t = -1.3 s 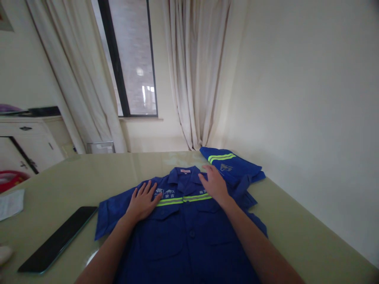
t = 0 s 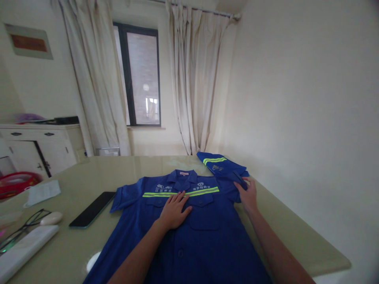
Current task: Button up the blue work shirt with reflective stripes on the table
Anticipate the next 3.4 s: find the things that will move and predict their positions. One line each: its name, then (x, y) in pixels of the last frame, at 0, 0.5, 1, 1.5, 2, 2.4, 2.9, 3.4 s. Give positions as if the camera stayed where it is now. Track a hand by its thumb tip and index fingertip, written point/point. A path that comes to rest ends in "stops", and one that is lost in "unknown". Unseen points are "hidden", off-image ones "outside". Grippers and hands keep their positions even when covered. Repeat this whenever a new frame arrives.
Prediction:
left hand: (192, 207)/(190, 195) (191, 208)/(190, 194) (191, 206)/(190, 194) (190, 206)/(189, 194) (189, 205)/(193, 199) (136, 197)/(139, 193) (137, 194)/(139, 182) (155, 201)/(155, 192)
right hand: (235, 181)/(241, 177) (239, 187)/(236, 188) (237, 183)/(235, 188) (207, 192)/(203, 192) (201, 189)/(207, 180) (202, 190)/(209, 183) stops

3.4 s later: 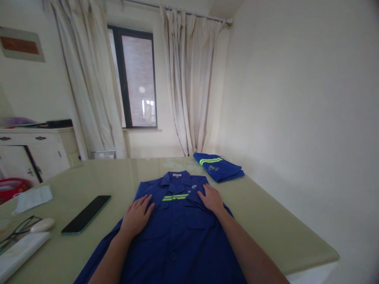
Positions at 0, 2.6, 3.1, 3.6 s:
blue work shirt with reflective stripes: (175, 232) hidden (190, 226) (182, 213)

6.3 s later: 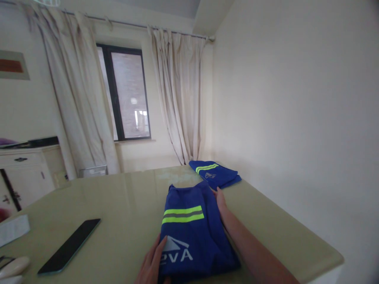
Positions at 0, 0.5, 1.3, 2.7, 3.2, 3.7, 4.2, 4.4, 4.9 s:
blue work shirt with reflective stripes: (192, 231) (194, 235) (190, 238) (221, 204) (217, 162) (217, 172) stops
left hand: (155, 276)/(164, 237) (162, 272)/(184, 256) unknown
right hand: (203, 186)/(202, 186) (201, 199)/(199, 190) (198, 201)/(199, 196) (207, 180)/(204, 174) (196, 164)/(194, 160) (161, 206)/(161, 210) (160, 217)/(155, 219) stops

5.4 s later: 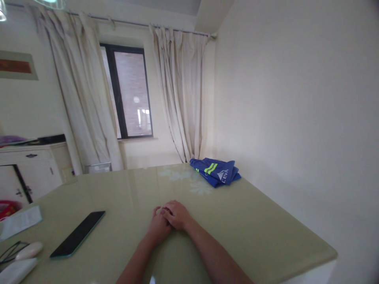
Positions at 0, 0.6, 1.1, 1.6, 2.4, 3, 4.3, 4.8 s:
blue work shirt with reflective stripes: (216, 170) (216, 170) (213, 167) (210, 164) (200, 205) (190, 203) (182, 234) (180, 236)
left hand: (170, 222)/(178, 213) (173, 218)/(179, 214) (174, 218)/(179, 213) (174, 218)/(179, 213) (191, 230)/(195, 213) (148, 206)/(149, 202) (101, 237)/(105, 244) (138, 263)/(142, 253)
right hand: (161, 212)/(161, 212) (181, 190)/(182, 192) unknown

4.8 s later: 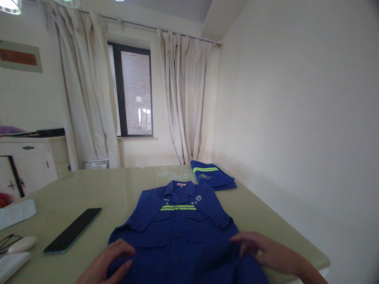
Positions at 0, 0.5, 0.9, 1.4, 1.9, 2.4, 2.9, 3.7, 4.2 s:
blue work shirt with reflective stripes: (178, 235) (175, 236) (168, 229) (167, 228) (166, 228) (166, 225) (166, 220) (166, 208) (166, 211)
left hand: (134, 260)/(138, 251) (147, 252)/(151, 231) (146, 220)/(146, 210) (126, 210)/(125, 203) unknown
right hand: (248, 254)/(233, 239) (200, 246)/(196, 224) (186, 214)/(187, 203) (194, 195)/(197, 194) (198, 188)/(201, 188) (198, 190)/(200, 184) (204, 179)/(205, 178) (171, 216)/(172, 198) (176, 208)/(175, 202)

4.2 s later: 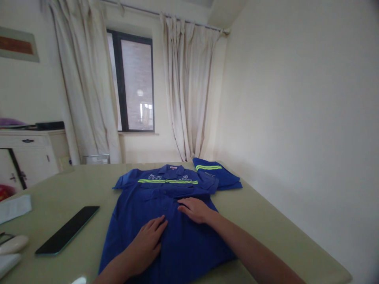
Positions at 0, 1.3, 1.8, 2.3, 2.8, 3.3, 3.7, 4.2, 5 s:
blue work shirt with reflective stripes: (167, 211) (166, 201) stops
left hand: (156, 243)/(169, 223) (160, 218)/(163, 219) (174, 220)/(175, 219) (174, 215)/(172, 217) (171, 213)/(170, 217) (171, 214)/(171, 219) (173, 216)/(176, 217) (172, 214)/(170, 221) (171, 215)/(171, 222)
right hand: (178, 209)/(177, 202) (163, 245)/(163, 218) (174, 224)/(172, 213) (180, 218)/(174, 211) (173, 220)/(170, 218) (173, 219)/(171, 221) (177, 215)/(176, 216) (175, 215)/(175, 221) (174, 221)/(170, 221)

